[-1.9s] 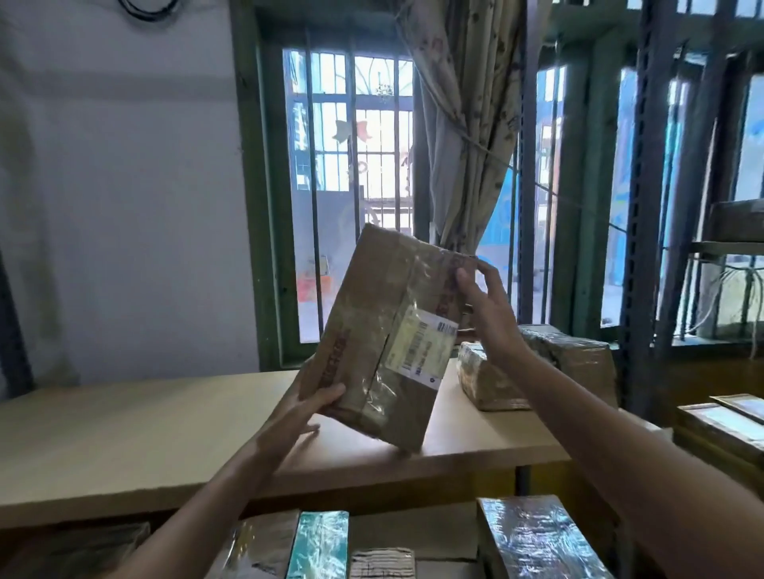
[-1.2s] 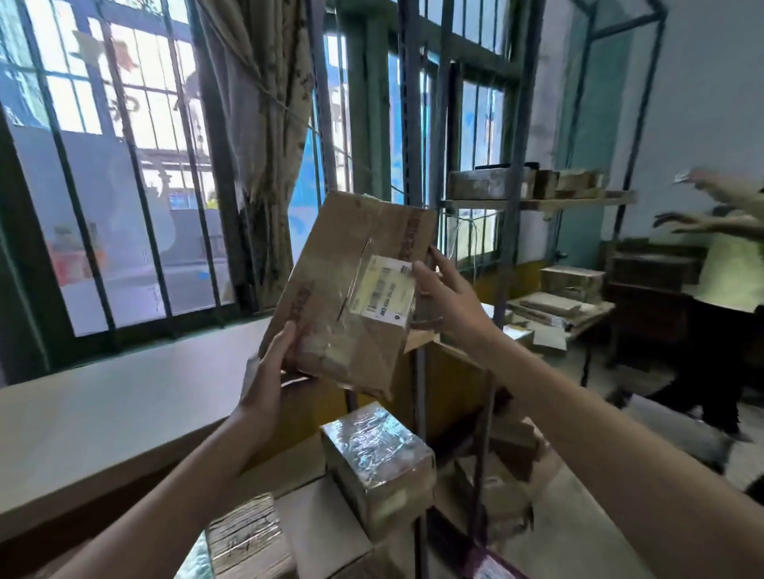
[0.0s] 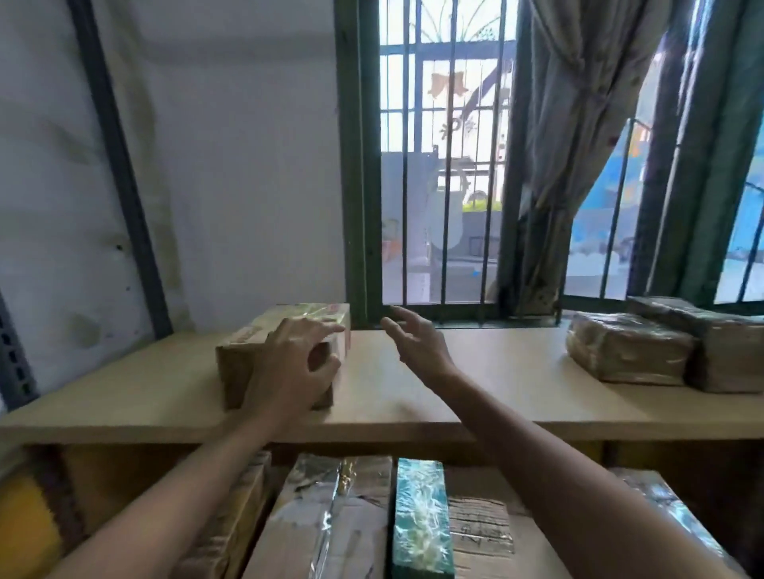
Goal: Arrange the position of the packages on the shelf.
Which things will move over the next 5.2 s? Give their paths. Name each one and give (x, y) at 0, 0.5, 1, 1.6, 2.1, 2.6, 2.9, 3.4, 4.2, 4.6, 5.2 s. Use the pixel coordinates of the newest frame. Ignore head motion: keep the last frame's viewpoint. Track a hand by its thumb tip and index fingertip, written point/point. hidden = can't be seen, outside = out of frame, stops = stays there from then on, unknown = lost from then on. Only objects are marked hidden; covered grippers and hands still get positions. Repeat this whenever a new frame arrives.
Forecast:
large cardboard box with red print: (284, 349) (307, 353) stops
small rounded tape-wrapped parcel: (628, 349) (628, 349) (615, 354) (554, 327) (536, 348) (470, 354) (418, 348) stops
narrow taped brown parcel with white label: (710, 343) (710, 343) (710, 343) (710, 343) (710, 343) (710, 343) (710, 343) (710, 343) (646, 332) (610, 311) (558, 321)
left hand: (335, 350)/(342, 324) (576, 376)/(566, 348) (559, 390)/(549, 334) (556, 326)/(529, 312) (566, 365)/(505, 311) (451, 346)/(442, 322) (406, 369)/(395, 325) (580, 359)/(580, 331) (638, 393)/(628, 347) (600, 343)/(589, 300) (567, 322)/(540, 323)
right hand: (384, 318)/(390, 305) (639, 346)/(644, 297) (618, 347)/(602, 330) (586, 284)/(559, 266) (546, 302)/(544, 305) (470, 331)/(478, 327) (425, 324)/(432, 316) (602, 330)/(609, 299) (670, 361)/(648, 316) (669, 245)/(639, 253) (585, 306)/(567, 304)

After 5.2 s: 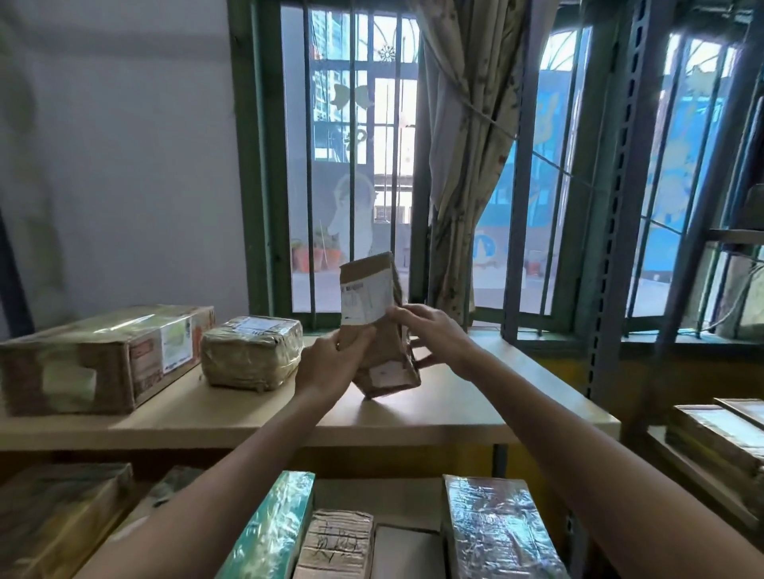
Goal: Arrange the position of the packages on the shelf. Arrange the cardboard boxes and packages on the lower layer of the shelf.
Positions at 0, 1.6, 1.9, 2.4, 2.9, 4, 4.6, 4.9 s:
narrow taped brown parcel with white label: (377, 325) (440, 335) stops
cardboard box with green writing: (60, 519) (60, 519) (60, 519) (29, 556) (8, 560) outside outside outside
large flat cardboard box with yellow tape cross: (153, 507) (153, 507) (153, 507) (153, 507) (153, 507) (153, 507) (153, 507) (89, 573)
left hand: (369, 325)/(359, 326) outside outside outside outside outside outside outside
right hand: (387, 310)/(391, 309) outside outside/(52, 544) outside/(19, 536) (39, 475)/(45, 493) outside/(27, 532) (122, 577)/(173, 523) outside/(206, 545)

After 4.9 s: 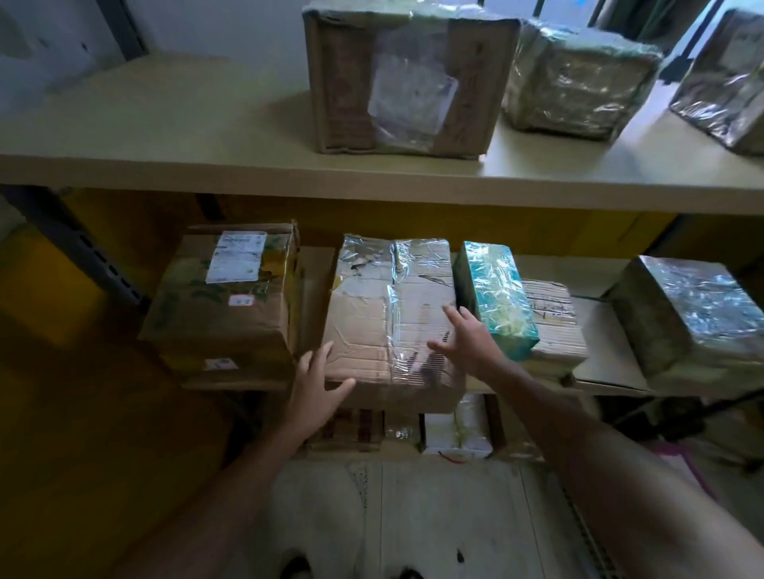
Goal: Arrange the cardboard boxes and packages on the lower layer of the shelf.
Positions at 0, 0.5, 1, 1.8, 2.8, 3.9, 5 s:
large flat cardboard box with yellow tape cross: (392, 320) (391, 323) (375, 319) (378, 320) (389, 384) (372, 349) (362, 324)
left hand: (354, 377)/(333, 338) (343, 387)/(317, 343) (312, 343)/(292, 311) (307, 276)/(256, 246) (321, 391)/(273, 346) (344, 443)/(323, 378) (487, 363)/(466, 315)
right hand: (426, 343)/(442, 301) (438, 352)/(439, 325) (454, 365)/(455, 290) (483, 287)/(466, 239) (463, 261)/(454, 273) (415, 381)/(426, 402) (505, 345)/(498, 287)

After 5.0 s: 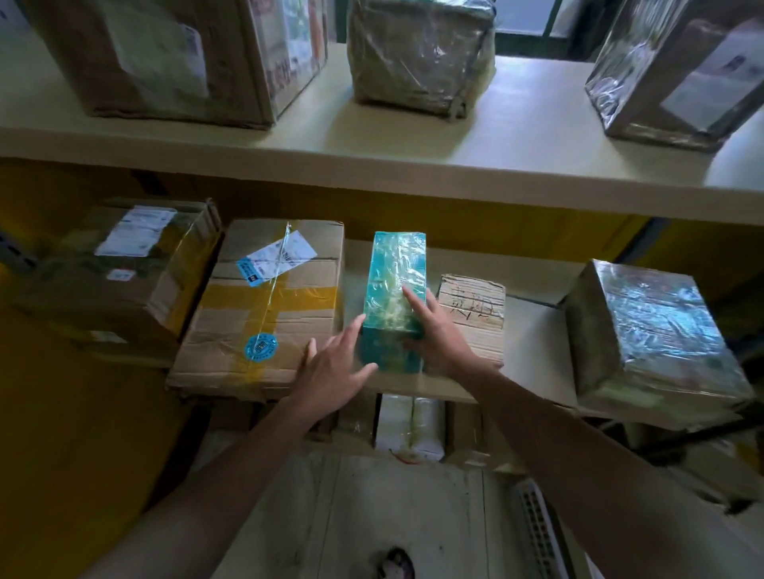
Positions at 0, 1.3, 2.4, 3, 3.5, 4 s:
teal box wrapped in tape: (395, 298) (393, 315) (368, 302) stops
small cardboard box with handwriting and label: (472, 320) (472, 320) (472, 320) (471, 323) (496, 340) (496, 323)
left hand: (377, 363)/(362, 309) (365, 380)/(342, 297) (420, 362)/(436, 326) (441, 398)/(435, 317) (479, 383)/(449, 297) (504, 345)/(453, 299)
right hand: (405, 345)/(405, 283) (394, 299)/(415, 279) (457, 339)/(475, 292) (484, 333)/(482, 308) (533, 281)/(531, 317) (507, 318)/(542, 257)

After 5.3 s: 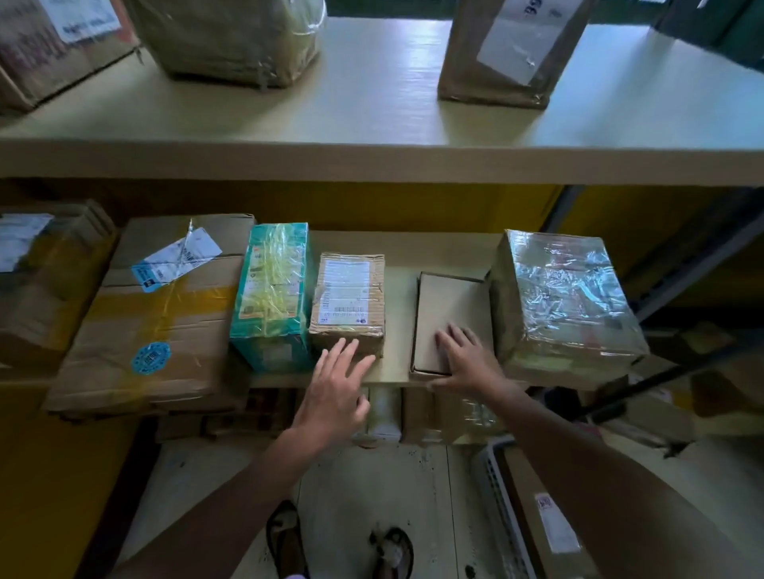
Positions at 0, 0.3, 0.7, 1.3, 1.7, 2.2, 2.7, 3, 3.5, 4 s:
thin flat cardboard mailer box: (452, 325) (445, 336) (443, 327) (417, 359) (447, 331) (433, 329) (426, 327) stops
cardboard box covered in shiny clear tape: (566, 304) (566, 304) (566, 304) (566, 304) (566, 304) (566, 304) (566, 304) (559, 306) (545, 310) (531, 323)
left hand: (363, 387)/(373, 344) (376, 407)/(382, 366) (390, 375)/(388, 322) (385, 364)/(367, 330) (433, 409)/(410, 343) (415, 382)/(403, 367) (489, 368)/(468, 323) (542, 342)/(515, 305) (516, 373)/(489, 307) (534, 306)/(514, 298)
right hand: (429, 382)/(437, 325) (451, 388)/(430, 342) (444, 328)/(440, 298) (451, 318)/(477, 275) (485, 289)/(499, 257) (458, 358)/(447, 349) (496, 296)/(501, 254) (589, 368)/(586, 313) (591, 308)/(576, 280) (663, 210)/(633, 205)

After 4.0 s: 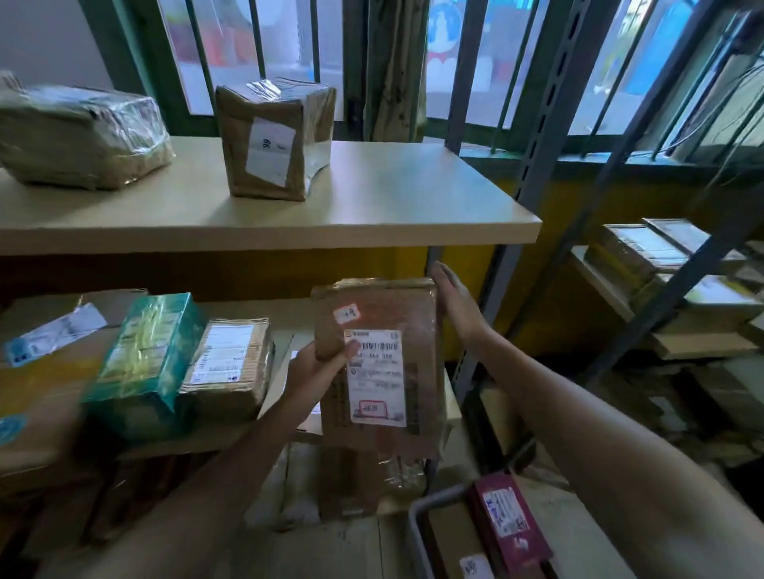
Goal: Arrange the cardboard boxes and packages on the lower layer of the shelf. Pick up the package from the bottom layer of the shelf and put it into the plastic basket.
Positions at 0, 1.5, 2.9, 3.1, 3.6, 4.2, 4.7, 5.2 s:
cardboard box covered in shiny clear tape: (378, 364) outside (475, 570) (470, 542) (467, 536) (461, 541) (461, 541) hidden
left hand: (357, 346)/(350, 342) (453, 560)/(453, 515) (462, 566)/(444, 537) outside/(450, 527) outside/(448, 555) (418, 563)/(394, 535) (247, 569)/(230, 545) outside
right hand: (432, 263)/(433, 262) outside (497, 572)/(506, 547) (483, 561)/(493, 524) (484, 548)/(493, 519) (463, 543)/(465, 506) (304, 540)/(302, 493) outside

